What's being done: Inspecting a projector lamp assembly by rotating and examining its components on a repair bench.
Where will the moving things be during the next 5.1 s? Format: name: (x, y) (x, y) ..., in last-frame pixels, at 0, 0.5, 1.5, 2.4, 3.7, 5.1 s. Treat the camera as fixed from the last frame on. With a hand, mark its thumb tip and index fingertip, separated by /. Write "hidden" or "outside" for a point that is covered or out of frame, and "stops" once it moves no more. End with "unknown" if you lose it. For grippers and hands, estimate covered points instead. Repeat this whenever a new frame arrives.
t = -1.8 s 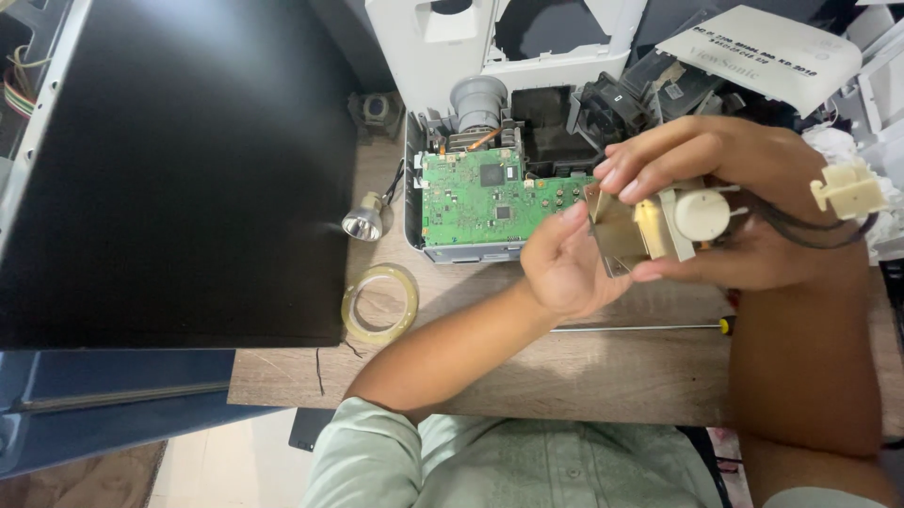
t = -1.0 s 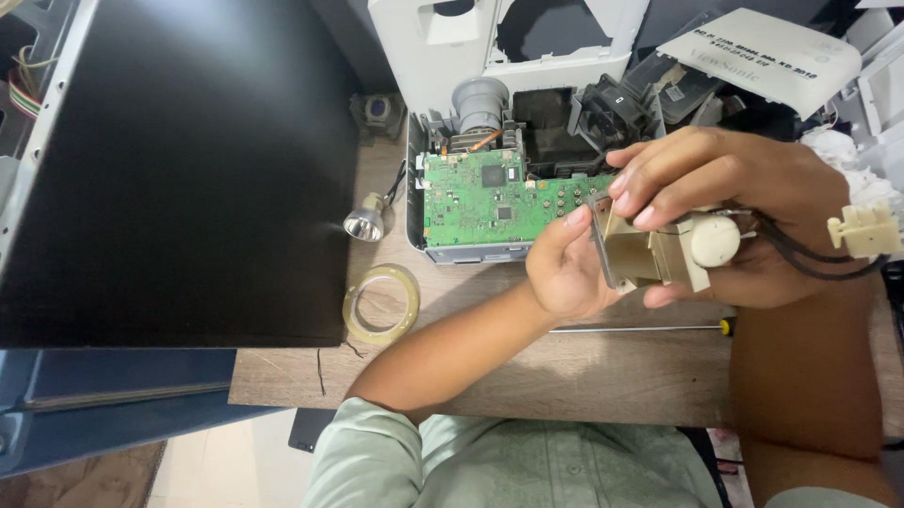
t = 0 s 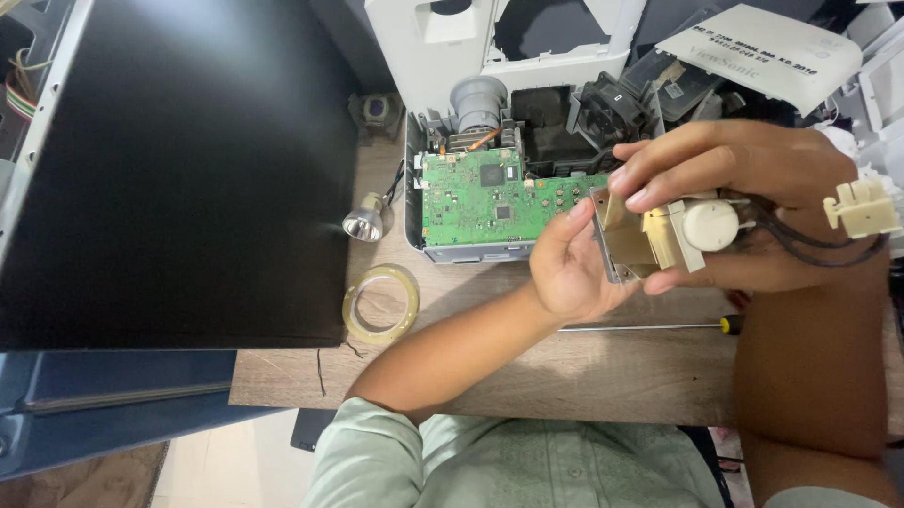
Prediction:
projector lamp assembly with cable and connector: (664, 234) (665, 231) (624, 167) (621, 149) (601, 165) (648, 142)
small metal cover plate: hidden hidden hidden (592, 138) (570, 152) (626, 135)
left hand: (588, 202)/(646, 190) (589, 202)/(649, 193) (589, 189)/(639, 151) (642, 217)/(563, 129) (630, 188)/(538, 147) (626, 190)/(583, 80)
right hand: (655, 300)/(638, 204) (654, 300)/(640, 199) (641, 212)/(695, 94) (648, 189)/(648, 106) (614, 212)/(635, 125) (654, 191)/(657, 98)

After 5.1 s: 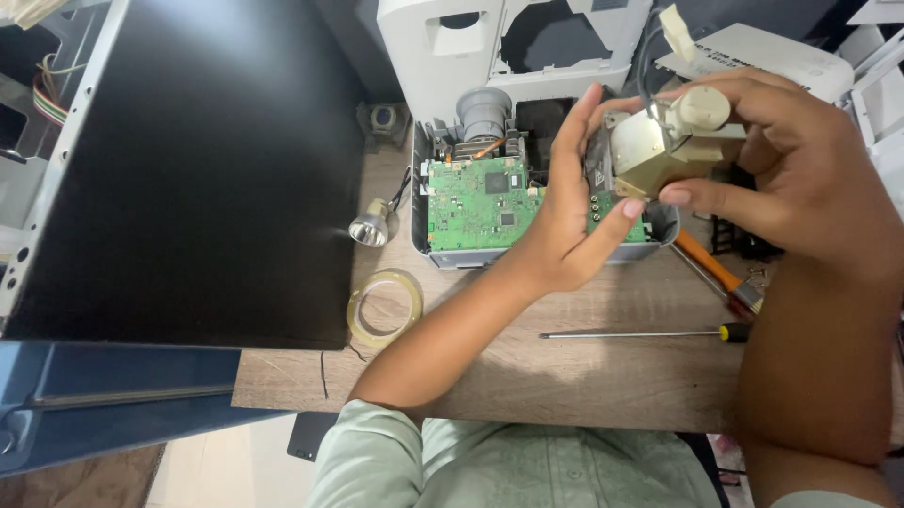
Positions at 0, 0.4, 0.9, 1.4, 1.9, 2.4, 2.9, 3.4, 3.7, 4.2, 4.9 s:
projector lamp assembly with cable and connector: (655, 150) (660, 151) (662, 150) (665, 154) (657, 159) (644, 157) (638, 149) (636, 136) (634, 134) (625, 135) (622, 132)
small metal cover plate: (634, 143) (639, 145) (642, 145) (641, 148) (630, 156) (605, 161) (600, 153) (597, 139) (594, 140) (590, 142) (587, 144)
left hand: (635, 195)/(593, 90) (640, 199)/(601, 93) (645, 202)/(607, 97) (643, 205)/(612, 102) (647, 208)/(599, 99) (621, 201)/(608, 102) (609, 180)/(600, 101) (609, 181)/(594, 88) (609, 184)/(591, 93) (611, 201)/(582, 101) (608, 191)/(577, 97)
right hand: (661, 197)/(663, 108) (671, 195)/(673, 100) (673, 199)/(681, 103) (668, 199)/(678, 99) (657, 206)/(662, 117) (638, 207)/(633, 121) (636, 187)/(640, 114) (630, 184)/(643, 90) (625, 181)/(638, 83) (623, 169)/(629, 85) (621, 164)/(626, 79)

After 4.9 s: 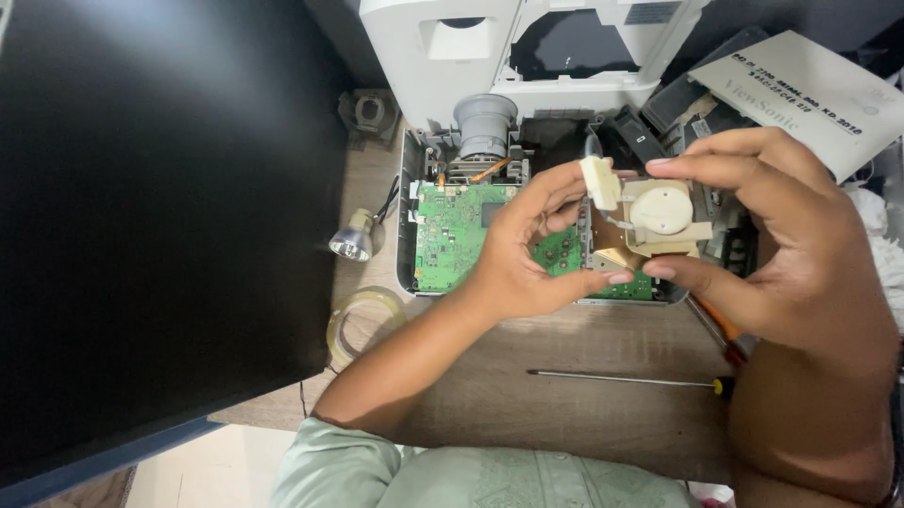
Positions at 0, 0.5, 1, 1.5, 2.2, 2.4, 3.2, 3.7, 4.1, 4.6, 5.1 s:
projector lamp assembly with cable and connector: (647, 223) (647, 219) (652, 229) (653, 226) (654, 227) (654, 227) (629, 206) (629, 203) (625, 225) (612, 245) (602, 246)
small metal cover plate: (605, 229) (604, 227) (609, 228) (611, 222) (614, 221) (612, 219) (586, 201) (585, 196) (576, 223) (556, 247) (532, 251)
left hand: (623, 281)/(598, 166) (624, 283)/(602, 169) (625, 293)/(609, 185) (620, 288)/(603, 189) (611, 279)/(602, 190) (616, 279)/(602, 191) (600, 254)/(578, 172) (597, 254)/(578, 166) (599, 286)/(598, 168) (579, 310)/(584, 197) (552, 296)/(557, 197)
right hand: (643, 265)/(661, 164) (668, 225)/(702, 197) (682, 243)/(724, 218) (693, 233)/(726, 217) (710, 219)/(735, 205) (702, 223)/(732, 205) (626, 284)/(649, 144) (618, 273)/(651, 143) (609, 288)/(648, 162) (607, 312)/(636, 186) (604, 317)/(624, 186)

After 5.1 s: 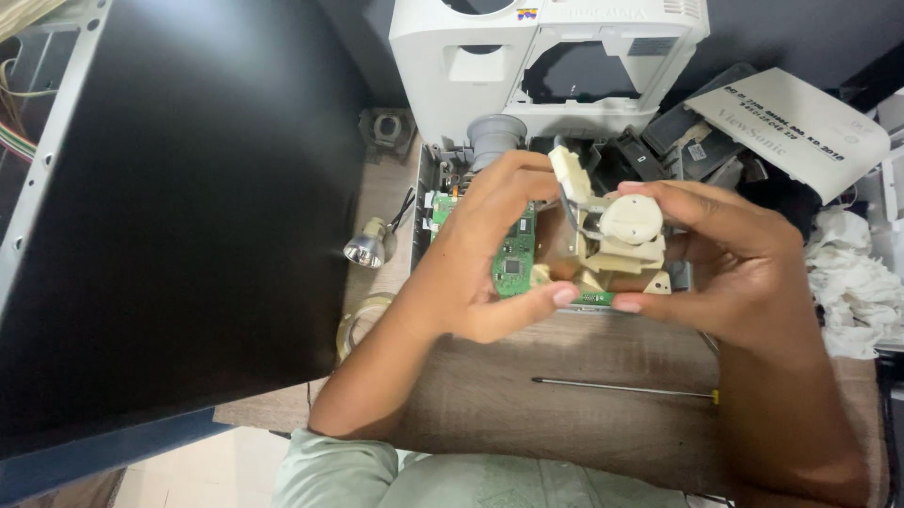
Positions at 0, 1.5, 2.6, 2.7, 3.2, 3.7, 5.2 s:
projector lamp assembly with cable and connector: (614, 243) (741, 205) (653, 252) (656, 252) (653, 245) (654, 243) (663, 263)
small metal cover plate: (554, 240) hidden (584, 347) stops
left hand: (571, 281)/(576, 194) (589, 357)/(589, 368) (635, 317)/(608, 195) (635, 310)/(610, 200) (639, 300)/(608, 194) (638, 299)/(607, 194) (634, 300)/(626, 204)
right hand: (613, 313)/(632, 192) (718, 276)/(783, 142) (664, 332)/(663, 199) (657, 306)/(664, 197) (649, 294)/(667, 188) (655, 297)/(672, 188) (651, 315)/(665, 213)

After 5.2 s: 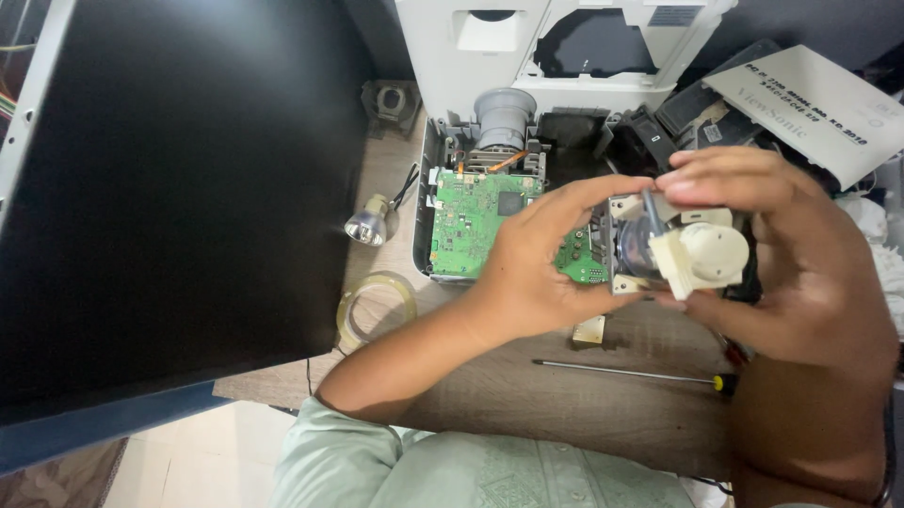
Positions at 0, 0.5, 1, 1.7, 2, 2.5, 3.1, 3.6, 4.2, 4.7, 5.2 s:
projector lamp assembly with cable and connector: (675, 247) (680, 257) (668, 244) (642, 233) (630, 234) (624, 240) (619, 244) (606, 205) (607, 199) (606, 200) (612, 205)
left hand: (643, 285)/(640, 184) (657, 288)/(649, 194) (638, 272)/(635, 185) (625, 281)/(624, 180) (627, 279)/(611, 177) (609, 308)/(610, 190) (615, 289)/(603, 188) (624, 256)/(571, 155) (619, 244)/(567, 152) (623, 241)/(569, 161) (612, 248)/(574, 166)
right hand: (660, 300)/(682, 194) (666, 297)/(685, 205) (629, 293)/(700, 189) (620, 294)/(699, 193) (638, 287)/(676, 190) (646, 293)/(668, 198) (648, 296)/(679, 192) (687, 225)/(688, 197) (665, 228)/(675, 198) (663, 219)/(681, 200) (668, 225)/(669, 184)

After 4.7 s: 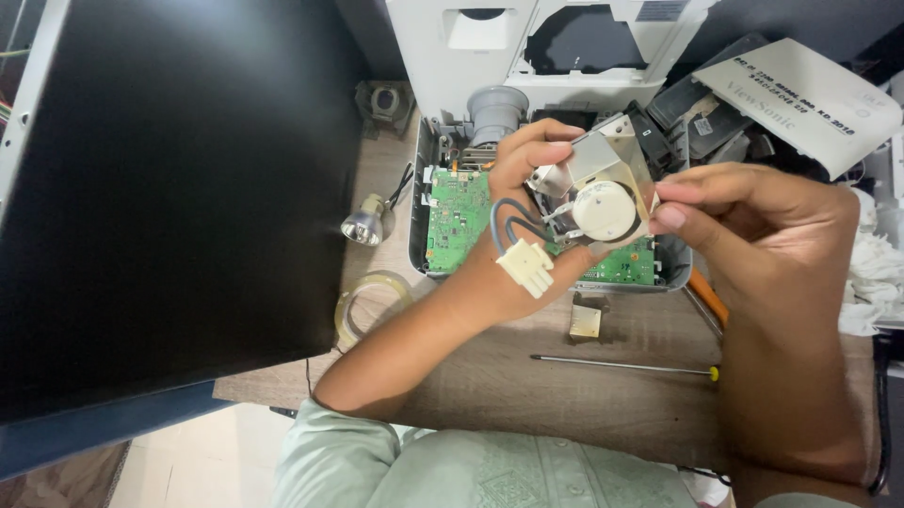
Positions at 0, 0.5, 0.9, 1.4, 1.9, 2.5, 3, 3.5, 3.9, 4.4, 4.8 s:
projector lamp assembly with cable and connector: (599, 192) (605, 198) (604, 198) (596, 201) (597, 203) (611, 197) (611, 198) (606, 204) (604, 208) stops
left hand: (616, 232)/(560, 153) (606, 240)/(566, 159) (573, 245)/(573, 157) (571, 243)/(560, 162) (569, 248)/(563, 165) (570, 244)/(580, 147) (559, 254)/(586, 145) (561, 251)/(590, 147) (552, 261)/(590, 148) (547, 268)/(590, 150) (550, 252)/(589, 161)
right hand: (656, 210)/(673, 191) (661, 217)/(661, 176) (658, 216)/(666, 176) (657, 228)/(661, 188) (660, 231)/(661, 194) (671, 228)/(660, 144) (672, 235)/(662, 144) (669, 248)/(664, 145) (665, 252)/(664, 147) (659, 259)/(668, 153) (657, 258)/(664, 155)

